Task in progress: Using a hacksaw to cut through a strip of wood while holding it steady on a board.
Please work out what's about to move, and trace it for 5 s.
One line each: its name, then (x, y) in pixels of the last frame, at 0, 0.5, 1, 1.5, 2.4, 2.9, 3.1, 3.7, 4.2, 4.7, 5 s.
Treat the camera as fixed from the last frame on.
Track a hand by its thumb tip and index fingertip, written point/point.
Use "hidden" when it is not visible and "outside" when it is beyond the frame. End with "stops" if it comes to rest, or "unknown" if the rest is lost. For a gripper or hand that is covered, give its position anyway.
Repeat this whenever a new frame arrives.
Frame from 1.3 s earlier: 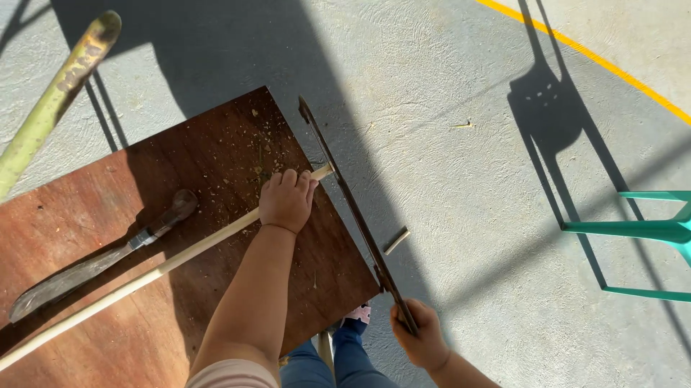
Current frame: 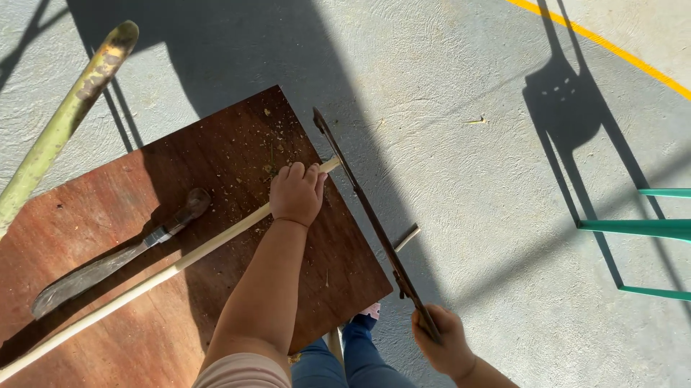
hacksaw: (376, 224) (366, 211) (357, 195) (356, 198) (380, 239) (376, 235) (362, 231) (378, 251) (378, 242) (370, 238) (351, 185)
long pale wood strip: (175, 267) (176, 258) (171, 280) (170, 280) (173, 284) (173, 284) (171, 286) (175, 281) (169, 282) (169, 283) (175, 281)
left hand: (325, 177)/(316, 170) (323, 177)/(315, 167) (325, 198)/(317, 189) (331, 193)/(306, 197) (331, 191)/(310, 198) (329, 192)/(309, 201) (331, 196)/(311, 204) stops
right hand: (414, 326)/(417, 325) (405, 306)/(406, 304) (393, 294)/(395, 293) (391, 299)/(393, 296) (421, 346)/(426, 347) (418, 339)/(421, 337) (400, 331)/(404, 332) (420, 361)/(422, 360) (418, 356)/(421, 353) (406, 341)/(407, 338) (379, 287)/(379, 281)

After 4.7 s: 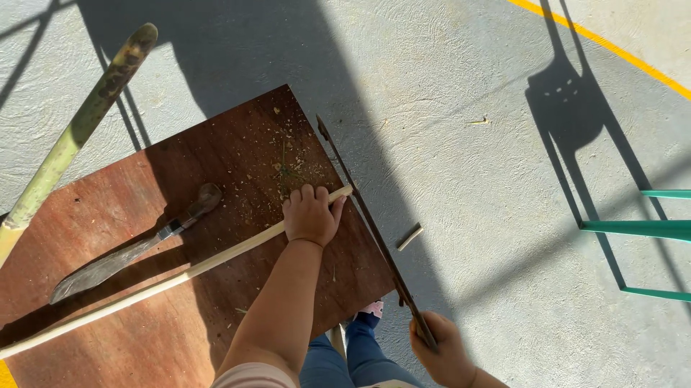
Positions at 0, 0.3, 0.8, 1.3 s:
hacksaw: (377, 235) (360, 184) (369, 235) (365, 188)
long pale wood strip: (184, 276) (189, 274) (191, 290) (190, 274)
right hand: (411, 335)/(413, 332) (386, 283)/(386, 277) (407, 331)/(411, 329) (393, 286)/(397, 283)

